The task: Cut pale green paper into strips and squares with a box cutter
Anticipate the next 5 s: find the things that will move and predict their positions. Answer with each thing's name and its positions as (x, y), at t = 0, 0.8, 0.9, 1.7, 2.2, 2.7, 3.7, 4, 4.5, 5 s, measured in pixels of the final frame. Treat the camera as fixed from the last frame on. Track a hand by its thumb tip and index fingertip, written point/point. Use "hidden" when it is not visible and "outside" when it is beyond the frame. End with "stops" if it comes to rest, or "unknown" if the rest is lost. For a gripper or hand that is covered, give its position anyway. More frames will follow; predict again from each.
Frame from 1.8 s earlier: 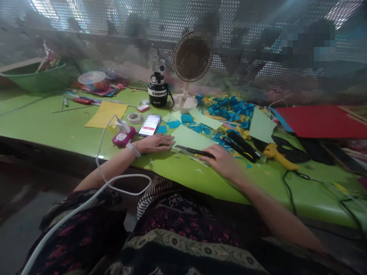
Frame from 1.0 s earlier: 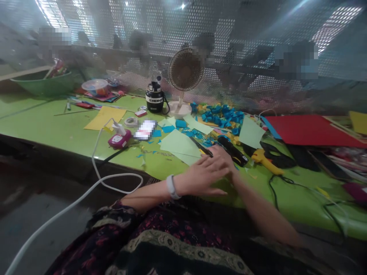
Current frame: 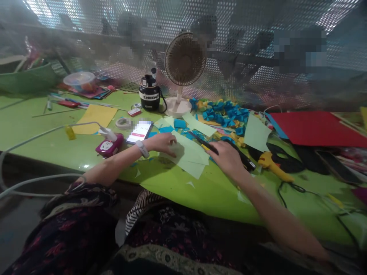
pale green paper sheet: (189, 159) (189, 166) (189, 166) (188, 171) (185, 171) (187, 166) (189, 169) (189, 168) (186, 166) (189, 163)
wide pale green paper piece: hidden hidden hidden (183, 176) (180, 179) (181, 158) (187, 155) (187, 153) (194, 141) (202, 128)
left hand: (175, 157)/(175, 145) (180, 153)/(180, 153) (182, 154)/(182, 155) (185, 178)/(181, 157) (186, 173)/(183, 162) (182, 175)/(184, 152) (178, 171)/(180, 159) (179, 162)/(185, 151) (175, 131)/(173, 117) (176, 158)/(181, 145)
right hand: (206, 149)/(205, 146) (191, 156)/(189, 150) (191, 158)/(190, 152) (190, 170)/(189, 157) (187, 166)/(191, 158) (191, 153)/(193, 152) (193, 167)/(196, 159) (192, 166)/(196, 159) (199, 138)/(202, 142) (204, 120)/(207, 119)

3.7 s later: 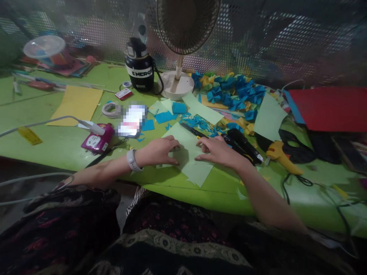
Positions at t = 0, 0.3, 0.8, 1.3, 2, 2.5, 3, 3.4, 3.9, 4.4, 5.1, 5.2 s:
pale green paper sheet: (189, 160) (189, 161) (186, 158) (189, 155) (181, 145) (182, 144) (185, 144) (182, 143) stops
wide pale green paper piece: (186, 147) (186, 145) (195, 132) (205, 112) stops
left hand: (177, 164)/(179, 149) (178, 154)/(185, 141) (173, 120)/(170, 101) (174, 149)/(180, 133) (173, 155)/(167, 135) (172, 164)/(175, 152) (172, 147)/(175, 140) (185, 188)/(190, 157) (186, 187)/(188, 154) stops
right hand: (194, 158)/(197, 148) (192, 156)/(197, 149) (202, 127)/(204, 131) (208, 102)/(211, 100) (191, 155)/(187, 143) (196, 158)/(191, 153) (200, 149)/(202, 155) (199, 154)/(197, 146) (190, 180)/(189, 153) (189, 180)/(189, 152) (187, 182)/(185, 153) (187, 182)/(185, 153)

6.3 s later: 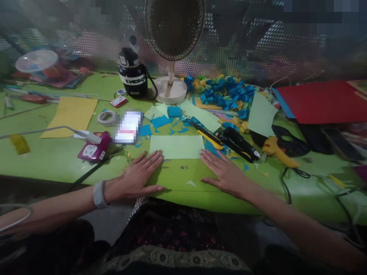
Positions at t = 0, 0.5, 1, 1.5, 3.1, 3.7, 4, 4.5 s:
black and yellow box cutter: (207, 134) (207, 134) (207, 134) (207, 134) (200, 129) (201, 130) (201, 131) (206, 135)
left hand: (162, 190)/(165, 157) (166, 174)/(159, 160) (177, 158)/(175, 157) (184, 161)/(173, 161) (190, 171)/(192, 155) (220, 193)/(215, 169) unknown
right hand: (202, 181)/(200, 154) (184, 157)/(193, 159) (178, 161)/(187, 158) (196, 163)/(211, 160) (210, 137)/(206, 133) (209, 139)/(206, 133) (208, 138)/(205, 134) (209, 141)/(204, 137)

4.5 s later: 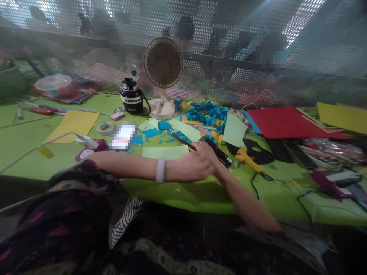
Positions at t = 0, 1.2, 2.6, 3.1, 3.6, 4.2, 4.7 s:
black and yellow box cutter: (189, 144) (215, 167) (213, 175) (210, 179) (202, 178) (200, 175) (197, 173)
pale green paper sheet: (165, 153) (169, 156) (169, 154) (169, 154) (169, 153) (173, 156) (175, 157)
left hand: (212, 170)/(210, 167) (173, 186)/(177, 164) (173, 184)/(178, 162) (173, 184)/(178, 160) (174, 183)/(178, 159) (177, 176)/(179, 154) (161, 176)/(172, 160)
right hand: (193, 151)/(190, 147) (219, 173)/(214, 164) (215, 179)/(211, 174) (210, 181)/(207, 176) (204, 183)/(201, 176) (199, 178)/(197, 172) (197, 176)/(195, 170)

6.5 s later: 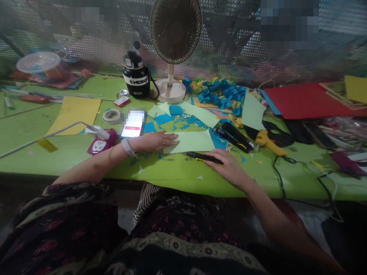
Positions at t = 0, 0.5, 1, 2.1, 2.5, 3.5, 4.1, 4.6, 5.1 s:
black and yellow box cutter: (205, 158) (199, 159) (195, 162) (201, 111) stops
pale green paper sheet: (189, 142) (189, 142) (190, 142) (187, 145) (190, 148) (192, 145) (191, 150) (187, 147) (186, 143)
left hand: (166, 145)/(179, 144) (166, 145)/(179, 143) (168, 146)/(180, 144) (173, 150)/(179, 142) (172, 149)/(179, 139) (178, 155)/(182, 138) (177, 151)/(179, 135) (177, 151)/(175, 141) (176, 144)/(169, 149)
right hand: (207, 161)/(202, 156) (200, 162)/(194, 156) (201, 165)/(193, 160) (189, 145)/(191, 135) (192, 145)/(192, 140) (204, 111)/(205, 113) (194, 143)/(197, 137) (199, 157)/(192, 155) (198, 152)/(195, 146)

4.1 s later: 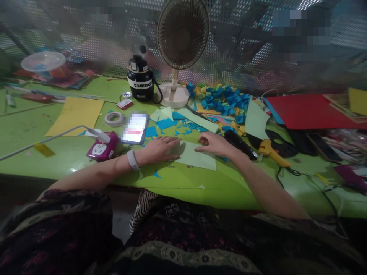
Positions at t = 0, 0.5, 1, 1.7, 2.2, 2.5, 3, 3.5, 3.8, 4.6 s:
pale green paper sheet: (192, 156) (188, 153) (188, 149) (187, 145) (189, 152) (191, 152) (193, 153) stops
left hand: (177, 157)/(180, 141) (178, 157)/(177, 146) (178, 150)/(169, 154) (182, 179)/(193, 153) (183, 188)/(193, 160) (184, 187)/(191, 158) (183, 182)/(190, 155) stops
right hand: (195, 149)/(198, 142) (200, 164)/(193, 161) (200, 159)/(196, 152) (203, 154)/(199, 159) (205, 154)/(201, 154) (204, 151)/(207, 158) stops

